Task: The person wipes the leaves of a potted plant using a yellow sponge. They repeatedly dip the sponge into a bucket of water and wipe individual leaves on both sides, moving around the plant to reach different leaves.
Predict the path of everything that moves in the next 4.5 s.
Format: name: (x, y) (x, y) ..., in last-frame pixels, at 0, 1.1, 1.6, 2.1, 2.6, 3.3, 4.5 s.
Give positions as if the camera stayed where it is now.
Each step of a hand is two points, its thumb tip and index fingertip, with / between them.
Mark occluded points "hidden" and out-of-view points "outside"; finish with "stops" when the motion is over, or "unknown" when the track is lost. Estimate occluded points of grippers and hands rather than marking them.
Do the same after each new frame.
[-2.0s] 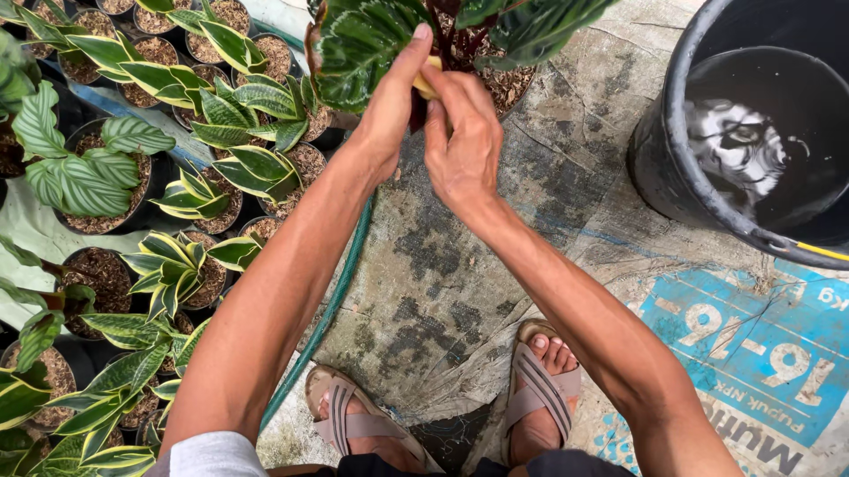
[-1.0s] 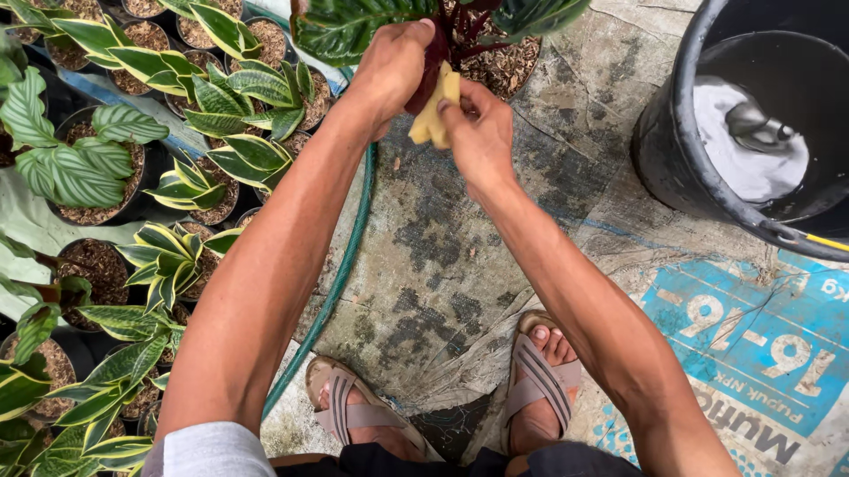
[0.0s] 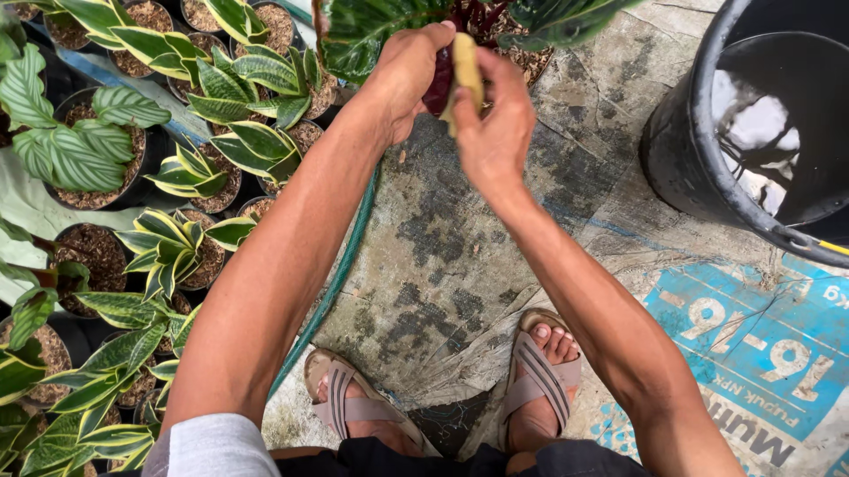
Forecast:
yellow sponge: (464, 80) (491, 81) (454, 95) (644, 176) hidden hidden (581, 78)
left hand: (444, 25)/(457, 49) (446, 44)/(463, 64) (420, 20)/(476, 81) (482, 52)/(488, 53) (530, 88)/(609, 130) (510, 127)/(591, 124) (548, 137)/(536, 97)
right hand: (469, 102)/(479, 67) (488, 90)/(502, 57) (459, 105)/(463, 62) (682, 161)/(645, 133) (761, 160)/(778, 129) outside (597, 101)/(568, 44)

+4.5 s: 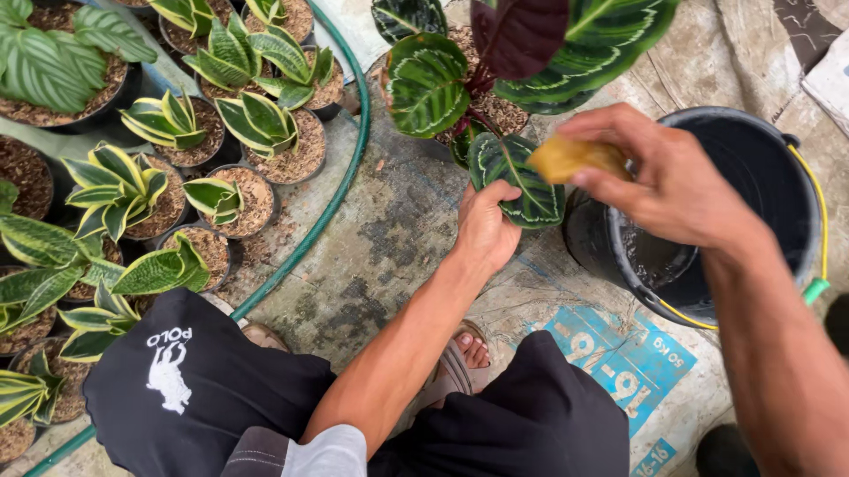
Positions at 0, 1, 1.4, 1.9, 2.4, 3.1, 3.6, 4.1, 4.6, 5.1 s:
yellow sponge: (573, 159) (486, 119) (488, 118) (465, 148) (530, 181) (519, 212) (505, 214) (453, 160) (507, 228) (545, 283)
left hand: (515, 190)/(511, 156) (493, 201)/(486, 151) (490, 200)/(481, 144) (459, 166)/(484, 144) (464, 158)/(490, 145) (462, 158)/(485, 143) (456, 153)/(485, 146) (426, 156)/(471, 145) (450, 144)/(485, 138) (501, 187)/(547, 132)
right hand: (580, 179)/(570, 133) (504, 130)/(498, 119) (511, 123)/(500, 111) (488, 156)/(485, 143) (559, 176)/(554, 164) (546, 200)/(539, 189) (540, 203)/(505, 197) (489, 163)/(450, 142) (539, 229)/(502, 211) (554, 275)/(545, 258)

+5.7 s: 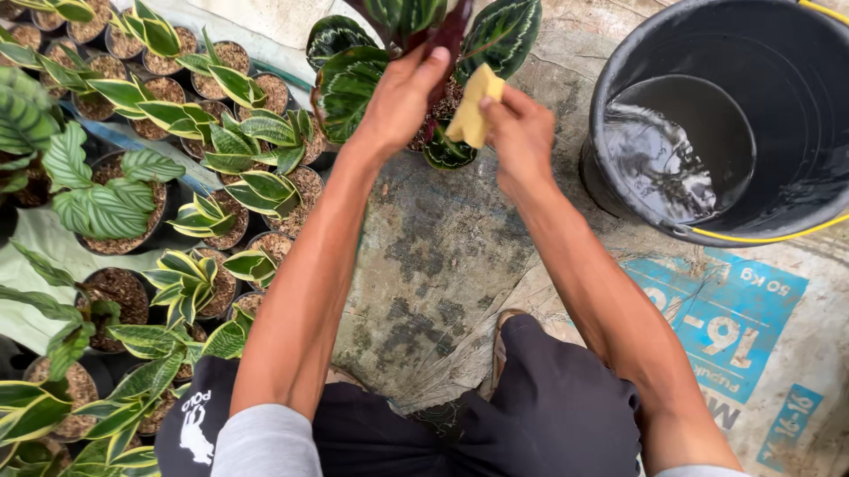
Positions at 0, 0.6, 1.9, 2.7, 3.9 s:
yellow sponge: (474, 106) (454, 110) (430, 75) (431, 30) (463, 105)
left hand: (443, 54)/(453, 41) (430, 55)/(439, 35) (390, 52)/(416, 24) (384, 57)/(412, 36) (444, 88)/(446, 99)
right hand: (487, 104)/(487, 88) (467, 99)/(468, 88) (446, 91)/(441, 58) (446, 49)/(441, 14) (476, 102)/(480, 76)

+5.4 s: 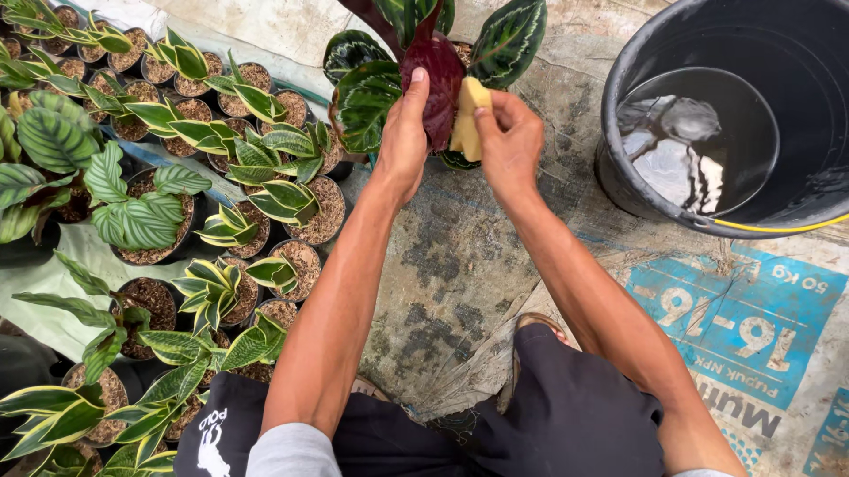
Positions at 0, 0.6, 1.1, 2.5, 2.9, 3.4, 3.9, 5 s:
yellow sponge: (470, 117) (444, 149) (442, 147) (437, 151) (527, 201) (517, 173) (507, 146) (678, 67)
potted calathea with green and purple leaves: (431, 82) (431, 82) (431, 82) (431, 82) (431, 82) (413, 77) (424, 89) (441, 81)
left hand: (415, 74)/(435, 78) (388, 70)/(425, 71) (397, 76)/(431, 66) (385, 62)/(424, 40) (446, 219)/(454, 200) (387, 159)/(388, 150) (367, 123)/(394, 114) (375, 149)/(417, 147)
right hand: (480, 104)/(479, 92) (461, 139)/(458, 127) (458, 140)/(453, 126) (452, 149)/(448, 130) (542, 181)/(527, 179) (503, 18)/(497, 20) (532, 90)/(515, 90) (650, 73)/(675, 26)

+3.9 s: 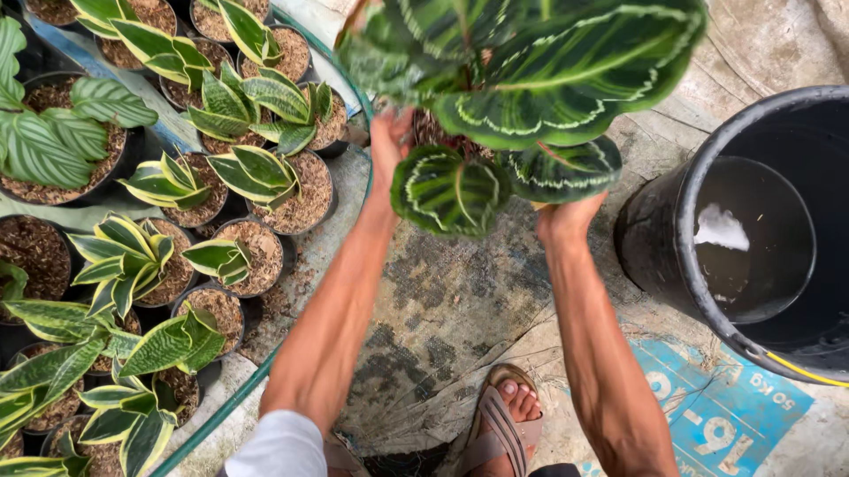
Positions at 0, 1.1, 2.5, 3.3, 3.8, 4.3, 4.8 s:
yellow sponge: (541, 204) (845, 262) (562, 192) (485, 135) (457, 151) (445, 206) (487, 162)
left hand: (385, 113)/(415, 108) (415, 180)/(462, 189) (495, 212)/(499, 164) (481, 215)/(481, 157) (486, 212)/(484, 154) (408, 171)/(468, 165) (460, 176)/(485, 160)
right hand: (594, 157)/(573, 147) (813, 255)/outside (571, 196)/(557, 176) (506, 142)/(493, 125) (490, 146)/(470, 134) (475, 222)/(456, 204) (519, 167)/(495, 155)

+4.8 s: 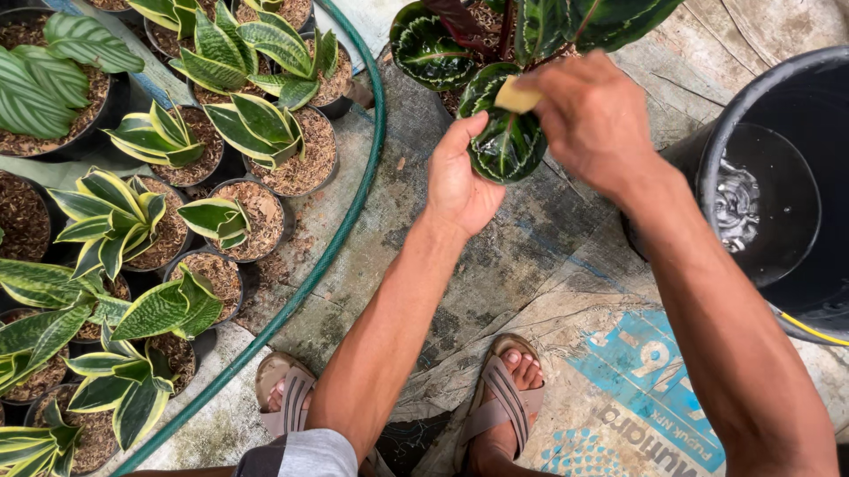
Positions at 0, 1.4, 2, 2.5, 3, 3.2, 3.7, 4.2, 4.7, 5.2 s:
yellow sponge: (516, 95) (525, 75) (481, 134) (556, 216) (547, 233) (550, 141) (546, 102) (532, 65) (525, 38) (560, 119)
left hand: (481, 117)/(505, 102) (470, 114)/(493, 98) (432, 97)/(497, 98) (445, 99)/(487, 83) (521, 135)/(565, 90) (560, 81)/(540, 80) (515, 12)/(513, 23) (513, 17)/(528, 27) outside/(529, 12) (544, 125)/(547, 23)
right hand: (549, 101)/(526, 87) (544, 88)/(537, 64) (505, 159)/(492, 130) (569, 222)/(566, 196) (562, 234)/(555, 209) (558, 148)/(568, 128) (546, 104)/(569, 87) (539, 58)/(560, 44) (522, 38)/(545, 21) (569, 121)/(579, 111)

